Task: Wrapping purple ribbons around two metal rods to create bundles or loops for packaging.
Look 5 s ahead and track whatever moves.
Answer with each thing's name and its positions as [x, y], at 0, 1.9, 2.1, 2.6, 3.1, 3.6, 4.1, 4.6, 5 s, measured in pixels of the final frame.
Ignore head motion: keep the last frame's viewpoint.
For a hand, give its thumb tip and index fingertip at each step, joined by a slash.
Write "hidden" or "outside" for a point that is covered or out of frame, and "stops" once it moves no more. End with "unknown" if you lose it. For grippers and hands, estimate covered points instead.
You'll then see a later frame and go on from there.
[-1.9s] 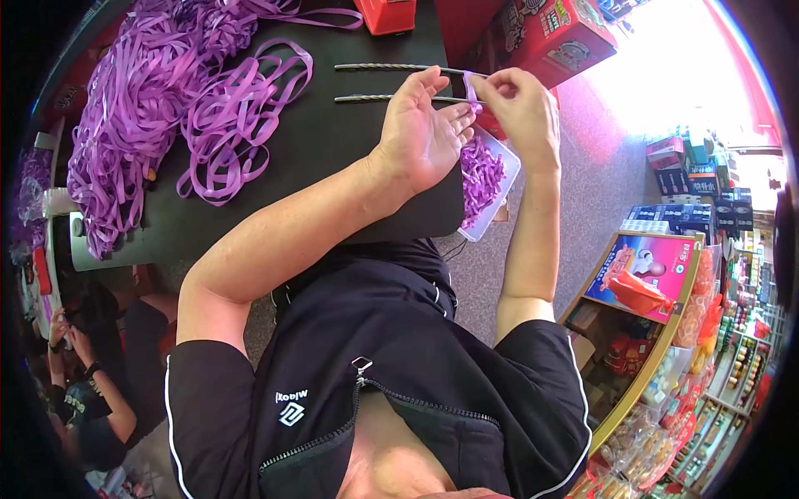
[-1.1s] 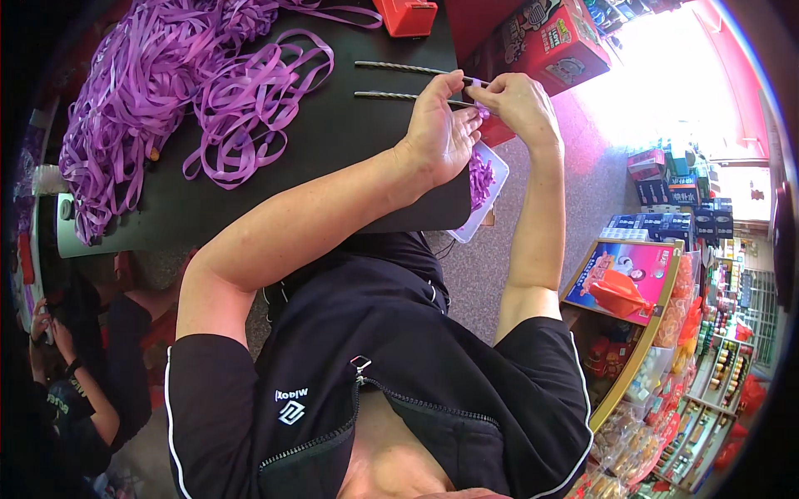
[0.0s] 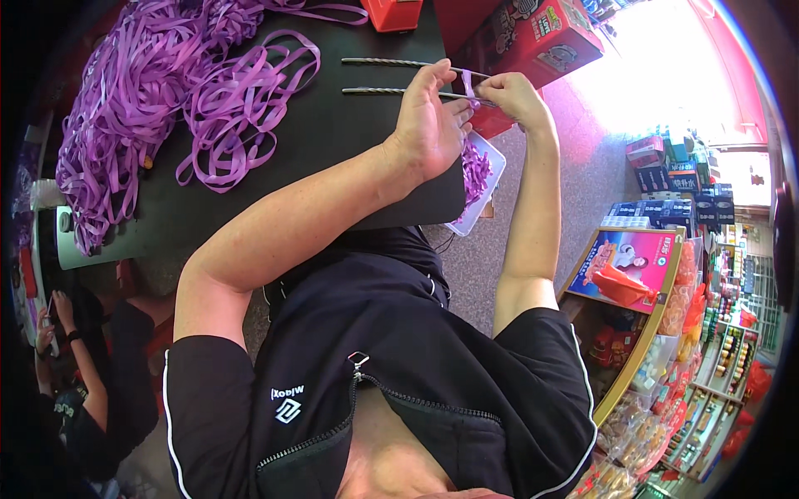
purple ribbon loop: hidden hidden hidden hidden hidden [371, 77] [430, 120] [453, 149] [455, 176]
left hand: [442, 60]/[464, 74] [456, 136]/[478, 105] [457, 211]/[477, 189] [250, 235]/[242, 219] [232, 238]/[218, 224] [196, 252]/[191, 234] [400, 173]/[400, 121] [362, 157]/[387, 148] [453, 167]/[469, 153]
right hand: [479, 91]/[478, 93] [482, 131]/[488, 122] [481, 138]/[488, 128] [493, 55]/[488, 45] [234, 87]/[224, 81] outside [517, 66]/[500, 61] [566, 128]/[560, 123] [517, 158]/[522, 131]

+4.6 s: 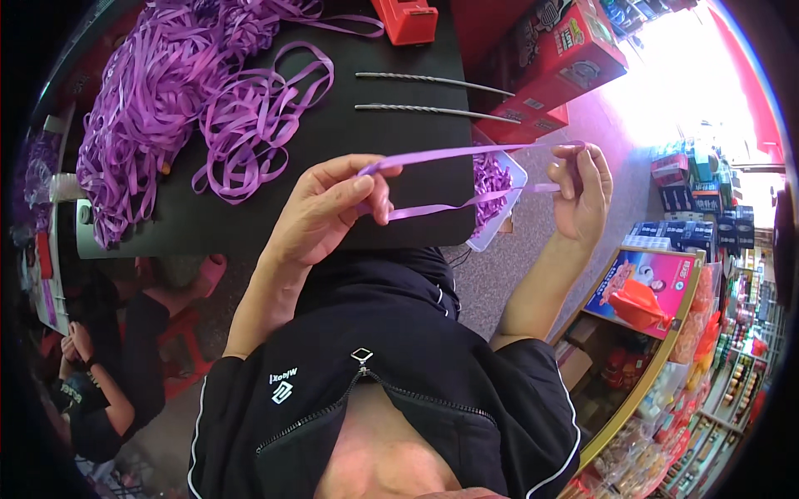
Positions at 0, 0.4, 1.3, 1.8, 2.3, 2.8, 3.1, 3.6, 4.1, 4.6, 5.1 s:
purple ribbon loop: [464, 175] [465, 202] [549, 121] [483, 101] [482, 102] [483, 107] [474, 120] [462, 130] [463, 131] [456, 132] [455, 145]
left hand: [369, 181]/[397, 172] [463, 194]/[482, 178] [563, 103]/[561, 101] [484, 69]/[484, 63] [484, 84]/[479, 81] [493, 88]/[480, 80] [491, 89]/[478, 79] [493, 89]/[481, 77] [493, 88]/[482, 77] [495, 88]/[482, 78] [482, 84]/[474, 76]
right hand: [585, 155]/[580, 149] [533, 185]/[540, 155] [567, 140]/[562, 136] [494, 112]/[487, 108] [492, 108]/[482, 102] [475, 103]/[466, 100] [454, 142]/[451, 140] [441, 174]/[439, 171] [440, 171]/[433, 175] [433, 179]/[438, 176] [432, 204]/[437, 198]

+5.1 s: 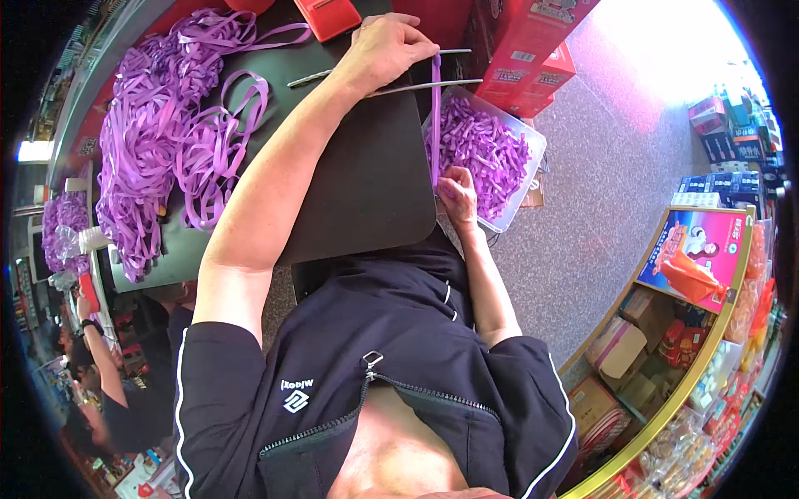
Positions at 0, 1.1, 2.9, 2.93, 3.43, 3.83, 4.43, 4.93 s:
purple ribbon loop: [436, 121] [470, 170] [477, 170] [477, 168] [481, 65] [434, 8] [449, 64] [452, 105]
left hand: [431, 48]/[424, 43] [436, 45]/[432, 42] [438, 46]/[435, 42] [438, 46]/[435, 42] [444, 50]/[440, 49] [430, 61]/[437, 54] [422, 62]/[427, 54] [425, 59]/[433, 49]
right hand: [436, 187]/[440, 181] [480, 290]/[490, 291] [498, 300]/[505, 292] [496, 304]/[502, 297] [612, 68]/outside outside [452, 22]/[435, 18] [493, 153]/[475, 143]

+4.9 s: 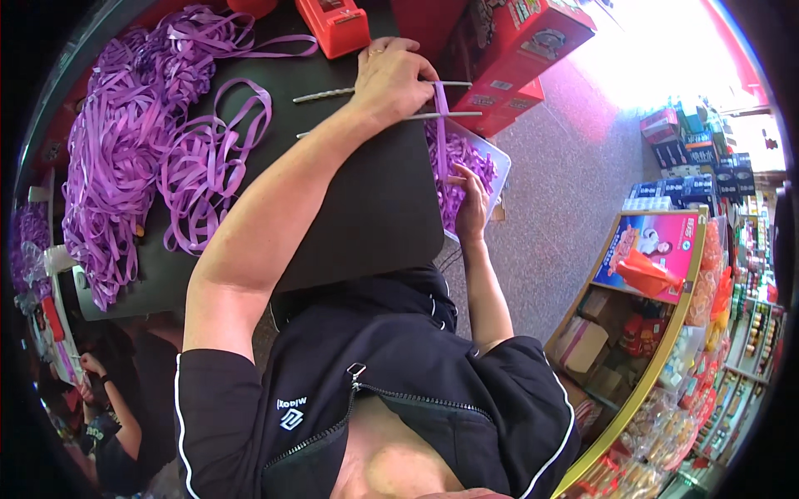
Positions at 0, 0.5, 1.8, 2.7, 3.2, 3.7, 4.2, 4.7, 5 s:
purple ribbon loop: [441, 131] [455, 149] [441, 74] [461, 79] [465, 70] [464, 71] [474, 83] [467, 88] [462, 77]
left hand: [426, 86]/[433, 78] [427, 82]/[434, 73] [428, 88]/[432, 80] [439, 85]/[434, 78] [458, 85]/[437, 77] [462, 79]/[436, 79] [448, 71]/[438, 74] [450, 71]/[440, 74] [454, 73]/[440, 75]
right hand: [473, 176]/[455, 166] [510, 227]/[486, 197] [474, 34]/[451, 21] [492, 39]/[486, 17] [474, 26]/[470, 12] [473, 25]/[470, 13] [497, 54]/[489, 48] [491, 57]/[490, 70] [476, 25]/[464, 30]

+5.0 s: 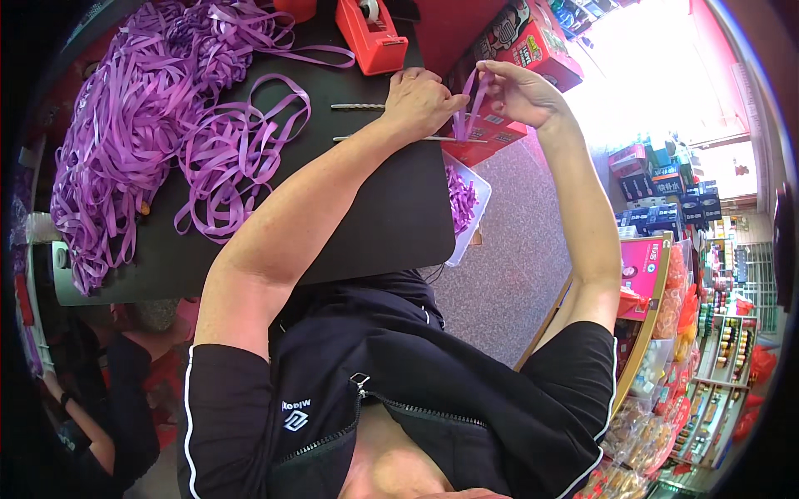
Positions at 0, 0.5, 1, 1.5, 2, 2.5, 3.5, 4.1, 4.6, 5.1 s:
purple ribbon loop: [469, 109] [460, 101] [453, 107] [473, 111] [470, 167] [460, 172] [449, 105] [446, 129] [451, 132] [456, 133]
left hand: [463, 105]/[448, 105] [446, 104]/[443, 105] [444, 116]/[442, 107] [455, 121]/[443, 109] [448, 113]/[441, 106] [449, 113]/[441, 107] [435, 115]/[439, 106] [437, 111]/[446, 101] [434, 111]/[441, 101] [471, 128]/[470, 132]
right hand: [489, 66]/[478, 69] [476, 58]/[460, 58] [456, 73]/[444, 70] [511, 77]/[497, 69] [501, 227]/[492, 215] [477, 237]/[471, 227] [455, 75]/[444, 70] [440, 131]/[431, 129] [467, 156]/[450, 149] [480, 123]/[458, 144]

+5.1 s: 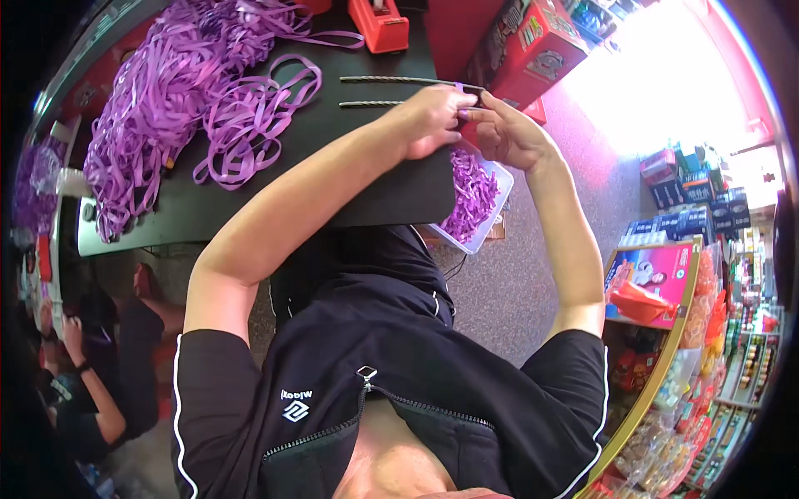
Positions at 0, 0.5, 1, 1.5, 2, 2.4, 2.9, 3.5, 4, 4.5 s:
left hand: [473, 95]/[475, 101] [447, 57]/[462, 74] [460, 62]/[482, 73] [453, 58]/[469, 76] [457, 63]/[487, 63] [452, 60]/[488, 64] [445, 60]/[472, 67] [479, 85]/[484, 87] [476, 84]/[481, 89] [481, 91]/[488, 92]
right hand: [486, 95]/[466, 116] [507, 116]/[484, 115] [406, 5]/[410, 15] outside/[422, 8] [413, 21]/[415, 30] [409, 23]/[411, 30] [449, 37]/[442, 45] [484, 92]/[480, 99] [504, 92]/[487, 100] [495, 92]/[480, 96]

